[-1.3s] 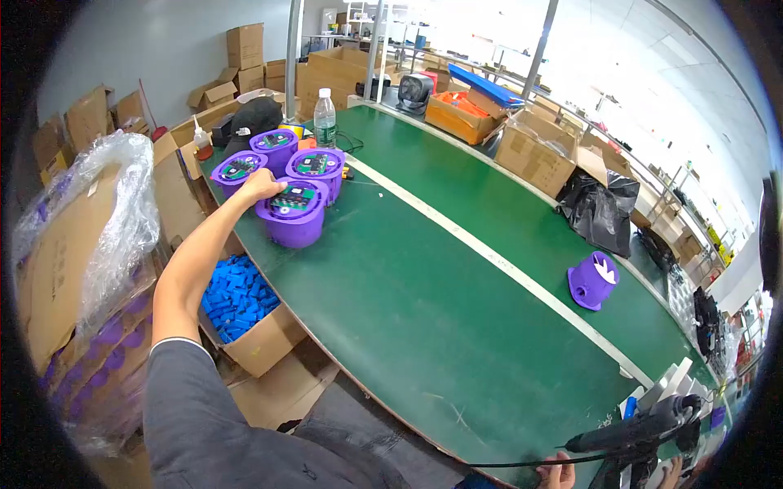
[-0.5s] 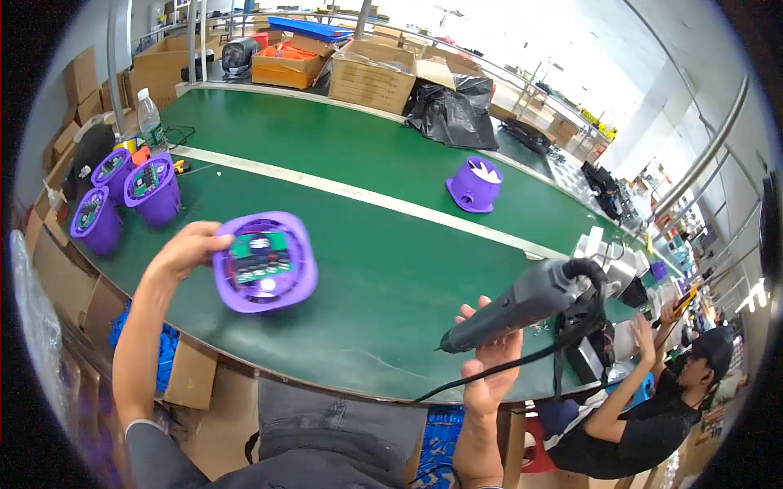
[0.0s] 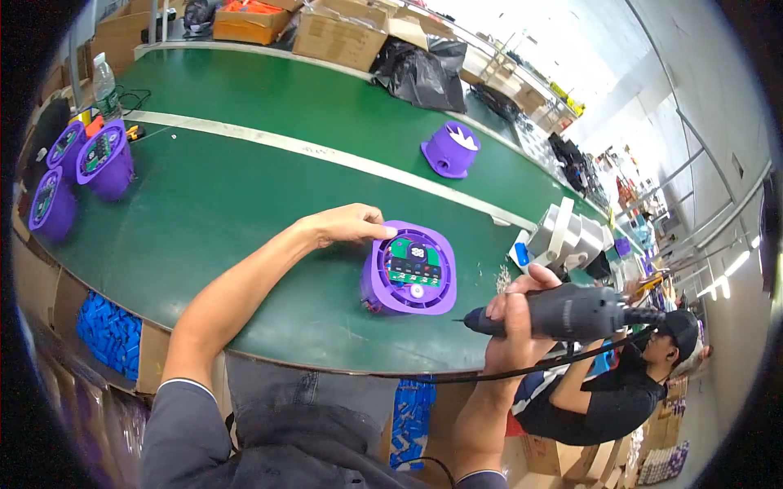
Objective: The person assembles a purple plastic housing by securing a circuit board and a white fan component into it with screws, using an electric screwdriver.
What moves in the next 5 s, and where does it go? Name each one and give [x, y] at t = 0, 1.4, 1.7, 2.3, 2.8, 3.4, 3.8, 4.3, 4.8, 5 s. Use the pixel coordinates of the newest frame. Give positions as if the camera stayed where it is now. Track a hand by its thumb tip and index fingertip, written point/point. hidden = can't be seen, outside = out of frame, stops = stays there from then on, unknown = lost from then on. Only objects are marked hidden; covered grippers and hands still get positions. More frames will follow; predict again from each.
purple plastic fan housing: [409, 270] [398, 295] [398, 295] [399, 293] [391, 302] [378, 306] [379, 306] [364, 300] [423, 303] [420, 309]
dark gray electric screwdriver: [551, 314] [528, 230] [522, 228] [520, 213] [531, 248] [475, 244] [434, 241] [464, 254] [594, 298] [589, 314]
green circuit board with display: [415, 262] [399, 293] [399, 293] [398, 290] [400, 294] [404, 298] [405, 297] [394, 292] stops
left hand: [388, 236]/[384, 237] [395, 252]/[405, 266] [395, 253]/[405, 266] [395, 247]/[406, 259] [419, 279]/[424, 272] [422, 273]/[428, 269] [423, 273]/[428, 267] [416, 257]/[425, 252] [357, 306]/[396, 281] [354, 304]/[398, 278]
right hand: [510, 297]/[538, 262] [497, 222]/[509, 212] [489, 221]/[503, 213] [472, 208]/[478, 207] [529, 244]/[537, 226] unknown

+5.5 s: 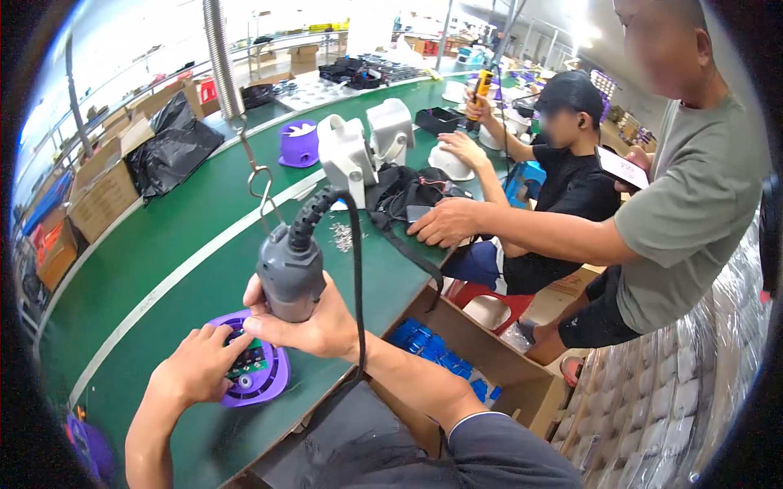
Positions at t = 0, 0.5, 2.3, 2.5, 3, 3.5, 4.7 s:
purple plastic fan housing: [248, 361] [229, 367] [180, 412] [180, 412] [208, 391] [213, 391] [232, 329]
dark gray electric screwdriver: [290, 275] [291, 290] [274, 325] [274, 325] [274, 325] [274, 325] [271, 305]
green circuit board with display: [246, 358] [255, 347] [173, 340] [183, 331] [256, 369] [246, 374] hidden
blue battery: hidden hidden [253, 323] [308, 272] [464, 370] hidden hidden
left hand: [226, 387]/[249, 338] [236, 369]/[254, 321] [162, 320]/[180, 313] [170, 322]/[186, 316] [285, 402]/[250, 351] [264, 415]/[247, 382] [216, 317]/[229, 313]
right hand: [250, 327]/[252, 301] [275, 314]/[279, 277] [235, 281]/[227, 240] [301, 241]/[300, 193] [450, 342]/[447, 336] [421, 359]/[421, 362] [261, 319]/[248, 273]

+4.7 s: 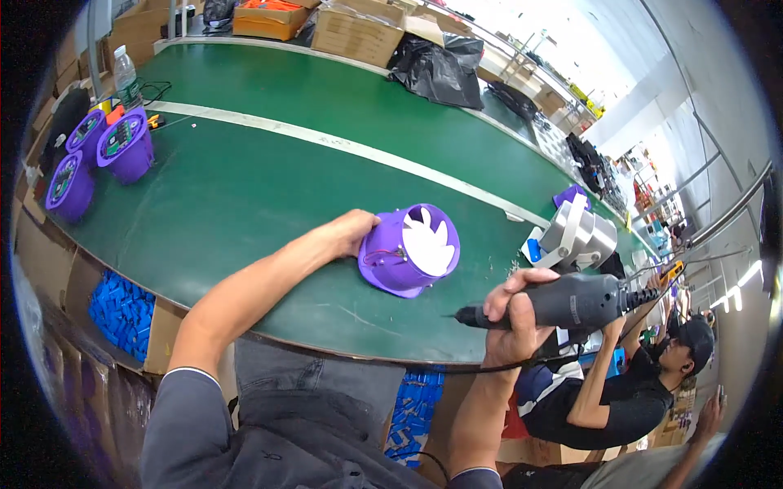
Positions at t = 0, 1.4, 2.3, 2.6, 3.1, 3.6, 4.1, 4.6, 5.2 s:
purple plastic fan housing: [409, 251] [401, 244] [405, 239] [401, 237] [402, 235] [400, 234] [400, 233] [399, 239] [404, 249]
dark gray electric screwdriver: [548, 304] [514, 251] [525, 256] [517, 252] [515, 267] [513, 252] [509, 246] [531, 260] [523, 252]
left hand: [383, 220]/[395, 229] [445, 260]/[450, 221] [397, 271]/[441, 249] [398, 271]/[441, 252] [397, 274]/[439, 228] [400, 270]/[443, 234] [404, 271]/[447, 239] [399, 264]/[443, 233] [405, 277]/[442, 237]
right hand: [516, 299]/[536, 264] [479, 240]/[494, 228] [490, 244]/[505, 230] [482, 237]/[498, 225] [475, 247]/[489, 237] [481, 238]/[499, 220] [471, 234]/[485, 224] [496, 248]/[513, 236] [493, 237]/[508, 224]

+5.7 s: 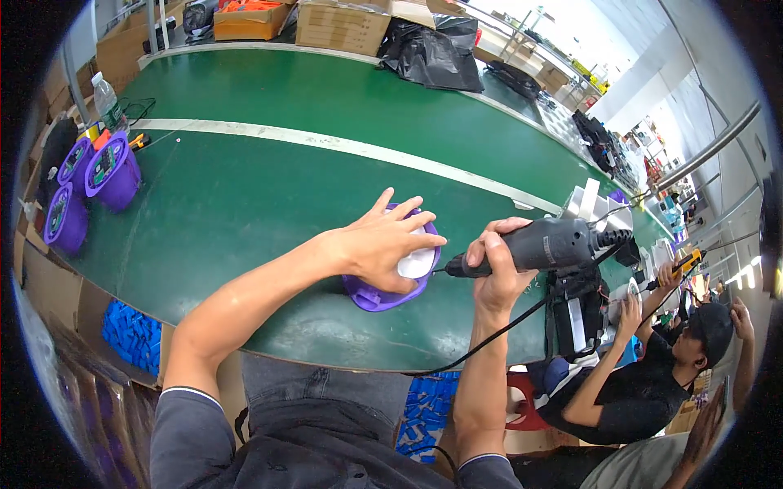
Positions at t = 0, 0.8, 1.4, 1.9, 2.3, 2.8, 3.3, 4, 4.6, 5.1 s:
purple plastic fan housing: [394, 261] [395, 263] [393, 269] [387, 267] [387, 267] [382, 268] [377, 263] [397, 112] [451, 135] [451, 135]
dark gray electric screwdriver: [526, 248] [537, 248] [540, 265] [522, 256] [518, 245] [545, 256] [544, 335] stops
green circuit board with display: hidden hidden hidden hidden hidden hidden hidden [422, 156] [469, 175] [469, 175]
right hand: [490, 235]/[507, 221] [489, 236]/[505, 224] [490, 258]/[508, 238] [475, 251]/[492, 233] [465, 241]/[476, 230] [510, 250]/[518, 229] [414, 291]/[419, 248] [414, 122]/[418, 114] [311, 309]/[299, 272] [474, 263]/[487, 244]

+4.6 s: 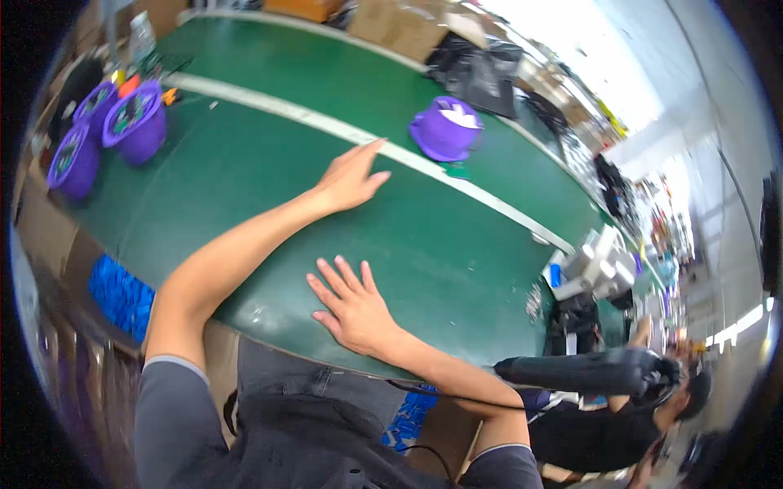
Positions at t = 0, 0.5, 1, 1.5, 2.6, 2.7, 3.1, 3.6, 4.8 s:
purple plastic fan housing: [136, 123] [136, 123] [148, 119] [135, 130] [425, 312] [426, 313] [425, 314] [433, 319] [431, 320]
dark gray electric screwdriver: [575, 373] [575, 373] [575, 373] [567, 338] [636, 389] [641, 381] [629, 353] [565, 286] [564, 303]
green circuit board with display: [128, 114] [128, 114] [142, 106] [130, 121] [425, 309] [426, 310] [427, 310] [435, 314] [435, 315]
left hand: [381, 172]/[379, 137] [189, 202]/[182, 171] [143, 112]/[118, 103] [112, 129]/[111, 132] [427, 280]/[413, 250] [441, 275]/[433, 243] [438, 261]/[443, 264] [442, 261]/[451, 273] [439, 263]/[449, 261]
right hand: [328, 308]/[323, 269] [488, 285]/[503, 269] [516, 277]/[524, 266] [514, 338]/[534, 296] [596, 333]/[607, 320] [599, 320]/[611, 310] [584, 289]/[596, 278] [528, 244]/[543, 226] [538, 247]/[553, 234]

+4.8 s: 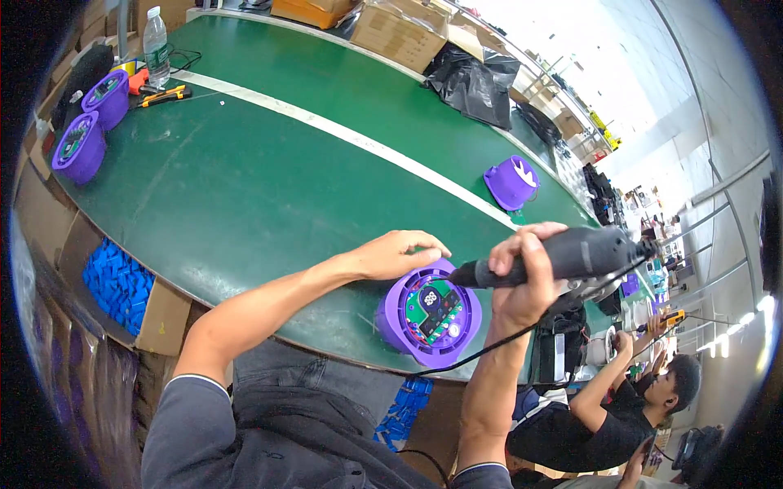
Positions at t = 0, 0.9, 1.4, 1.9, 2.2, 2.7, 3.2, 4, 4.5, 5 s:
purple plastic fan housing: [429, 313] [435, 310] [434, 310] [433, 311] [433, 310] [450, 314] [456, 311] [466, 336] [484, 327] [451, 327]
dark gray electric screwdriver: [547, 259] [572, 327] [557, 334] [557, 333] [552, 319] [587, 340] [581, 354] [592, 395] [587, 389] [578, 395]
green circuit board with display: [433, 307] [437, 305] [436, 306] [435, 306] [435, 307] [452, 312] [461, 301] [466, 328] [487, 318] [462, 320]
left hand: [439, 258]/[447, 258] [435, 288]/[437, 282] [439, 301]/[435, 288] [441, 300]/[432, 287] [437, 296]/[439, 288] [439, 324]/[454, 319] [426, 341]/[427, 336] [489, 271]/[504, 277] [441, 326]/[450, 277] [407, 323]/[441, 291]
right hand: [528, 238]/[541, 229] [578, 311]/[585, 296] [542, 322]/[554, 306] [540, 319]/[552, 305] [531, 304]/[541, 298] [594, 329]/[601, 313] [576, 348]/[587, 333] [568, 384]/[581, 373] [561, 387]/[579, 369] [550, 395]/[566, 373]

